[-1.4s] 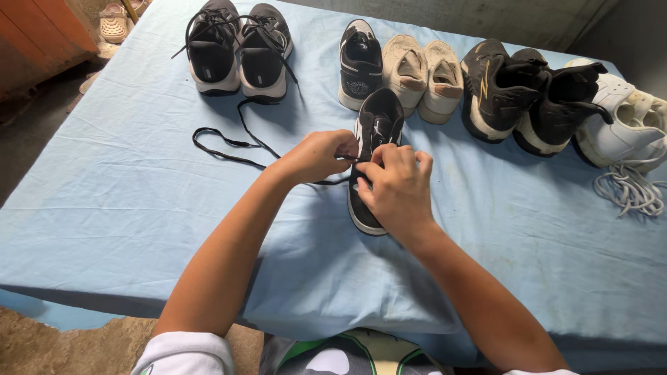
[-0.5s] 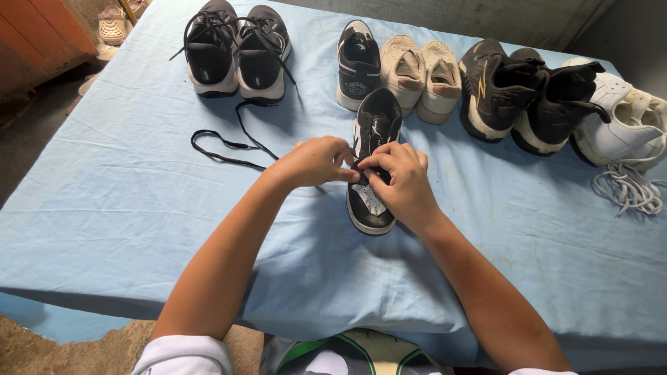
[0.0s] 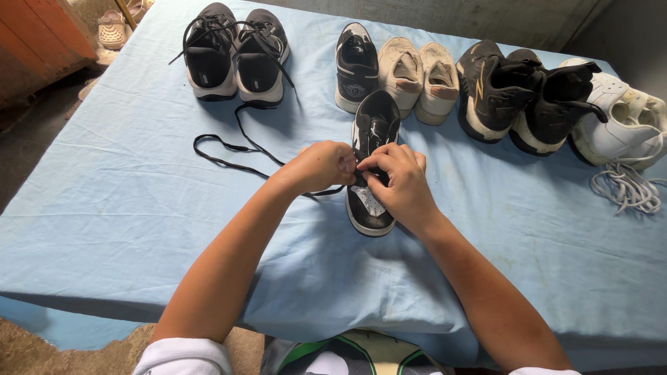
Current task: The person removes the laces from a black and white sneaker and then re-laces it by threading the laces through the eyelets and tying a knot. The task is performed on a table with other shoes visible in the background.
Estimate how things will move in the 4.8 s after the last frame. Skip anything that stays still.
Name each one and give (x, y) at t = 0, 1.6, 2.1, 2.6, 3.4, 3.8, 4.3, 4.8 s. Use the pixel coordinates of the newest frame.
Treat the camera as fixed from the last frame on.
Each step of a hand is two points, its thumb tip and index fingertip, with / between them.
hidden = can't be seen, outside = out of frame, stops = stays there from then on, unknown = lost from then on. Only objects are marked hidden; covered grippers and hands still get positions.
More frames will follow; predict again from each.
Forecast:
black and white sneaker: (373, 161) (369, 163) (372, 164) (375, 168) (375, 168) (375, 168) (376, 171) (379, 176)
black shoelace: (255, 171) hidden hidden (405, 211) (405, 236) (331, 217) (325, 220) (303, 173)
left hand: (354, 183)/(349, 171) (364, 177)/(366, 172) (368, 174)/(364, 175) (419, 117)/(420, 106) (429, 72)/(442, 69) (318, 19)/(317, 12) (383, 149)/(380, 146) (382, 162)/(381, 161)

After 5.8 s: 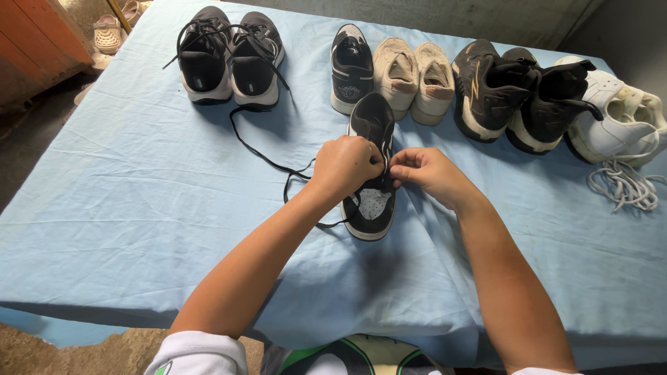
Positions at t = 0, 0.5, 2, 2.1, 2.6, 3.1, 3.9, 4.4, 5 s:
black and white sneaker: (371, 179) (372, 177) (370, 168) stops
black shoelace: (297, 174) (354, 209) (390, 170) (386, 170) (383, 171) (379, 175) stops
left hand: (378, 165)/(377, 164) (380, 168)/(375, 169) (363, 161)/(350, 157) (362, 161)/(350, 158) (364, 162)/(350, 159) (365, 168)/(351, 166) (357, 164)/(352, 169) (347, 161)/(347, 165) (331, 143)/(329, 155)
right hand: (393, 170)/(389, 171) (421, 155)/(416, 156) (410, 161)/(408, 159) (395, 167)/(396, 168) (393, 181)/(394, 172) (401, 171)/(403, 169) (396, 165)/(392, 174) (406, 164)/(404, 171) (432, 157)/(426, 162)

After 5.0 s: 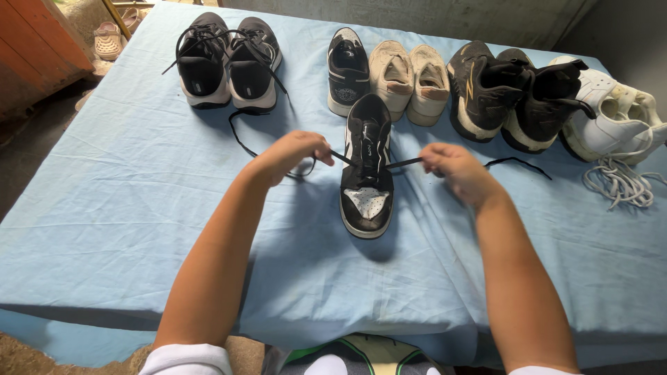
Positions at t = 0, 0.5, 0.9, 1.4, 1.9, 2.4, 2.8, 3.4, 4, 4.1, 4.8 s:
black and white sneaker: (367, 167) (367, 167) (371, 171) (370, 168) (401, 163) (401, 163) (401, 163) (375, 174) (370, 172) (370, 172) (366, 166)
black shoelace: (369, 174) (367, 174) (388, 169) (398, 164) (379, 179) (343, 162) (401, 162) (403, 166) (391, 170) (388, 170) (366, 169)
left hand: (325, 144)/(323, 156) (285, 117)/(281, 114) (372, 164)/(369, 152) (391, 172)/(386, 168) (425, 146)/(415, 146) (504, 145)/(494, 141) (441, 140)/(443, 130) (395, 167)/(393, 164) (398, 137)/(397, 134) (385, 124)/(383, 117) (357, 147)/(345, 135)
right hand: (426, 156)/(420, 161) (466, 142)/(459, 155) (400, 189)/(410, 178) (420, 168)/(419, 167) (406, 176)/(408, 183) (410, 154)/(422, 132) (532, 110)/(507, 116) outside/(643, 140) outside outside (379, 147)/(380, 141)

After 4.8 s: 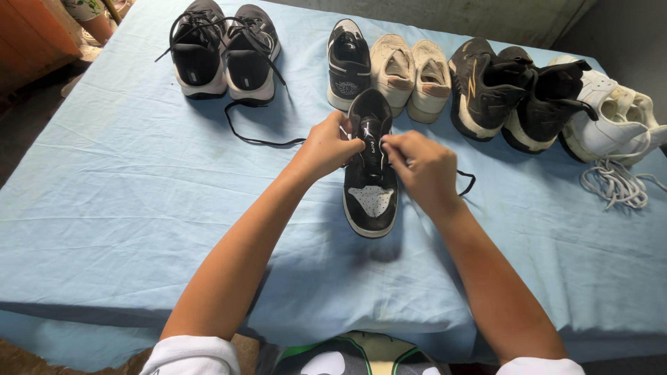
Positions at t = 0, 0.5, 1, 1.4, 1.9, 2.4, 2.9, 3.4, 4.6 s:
black shoelace: (370, 167) (365, 164) (362, 162) (363, 162) (346, 157) (335, 144) (298, 142) (296, 152) (272, 148)
left hand: (361, 144)/(348, 131) (357, 144)/(350, 133) (362, 144)/(350, 133) (357, 153)/(343, 153) (339, 146)/(337, 149) (246, 88)/(251, 93) (57, 92)/(71, 89) (221, 76)/(219, 74) (353, 161)/(351, 155)
right hand: (385, 145)/(386, 139) (375, 160)/(373, 153) (368, 159)/(372, 155) (367, 158)/(370, 152) (368, 161)/(366, 149) (371, 160)/(359, 151) (370, 159)/(371, 143) (400, 151)/(401, 143) (385, 170)/(390, 160)

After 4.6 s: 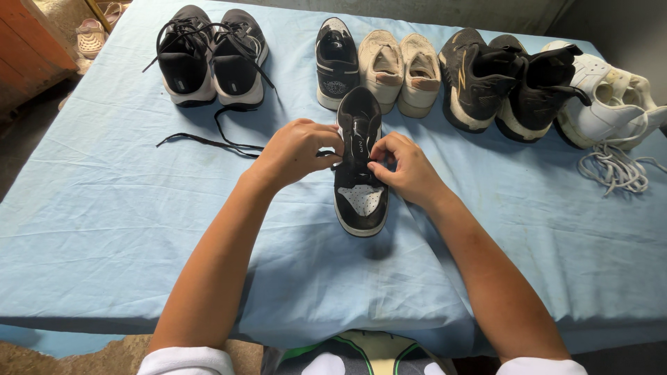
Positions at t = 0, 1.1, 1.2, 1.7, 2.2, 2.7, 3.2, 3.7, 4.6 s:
black shoelace: (255, 152) (258, 152) (259, 152) (260, 153) (261, 156) (259, 154) (254, 154) (255, 155) (376, 153)
left hand: (338, 161)/(335, 154) (342, 138)/(332, 152) (344, 141)/(336, 152) (344, 154)/(342, 156) (350, 156)/(344, 161) (346, 159)/(343, 161) (341, 157)/(333, 158) stops
right hand: (371, 168)/(375, 158) (357, 174)/(370, 149) (359, 175)/(372, 148) (373, 173)/(375, 148) (354, 150)/(363, 151) (358, 150)/(367, 149) (347, 169)/(346, 162) (347, 170)/(348, 164) (476, 107)/(465, 109)

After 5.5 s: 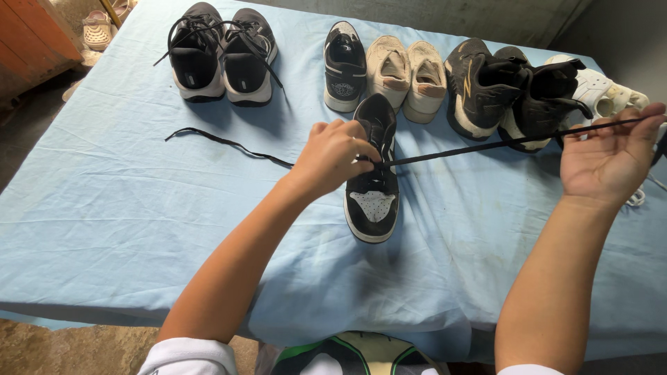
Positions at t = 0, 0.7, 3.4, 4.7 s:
black and white sneaker: (373, 171) (379, 169) (396, 172) (396, 172)
black shoelace: (394, 162) (406, 171) (420, 143) (440, 166)
left hand: (369, 168)/(374, 161) (404, 181)/(399, 172) (608, 39)/(558, 29) (437, 170)/(434, 170)
right hand: (657, 127)/(642, 121) outside/(655, 118) (468, 114)/(458, 124) (646, 139)/(633, 134)

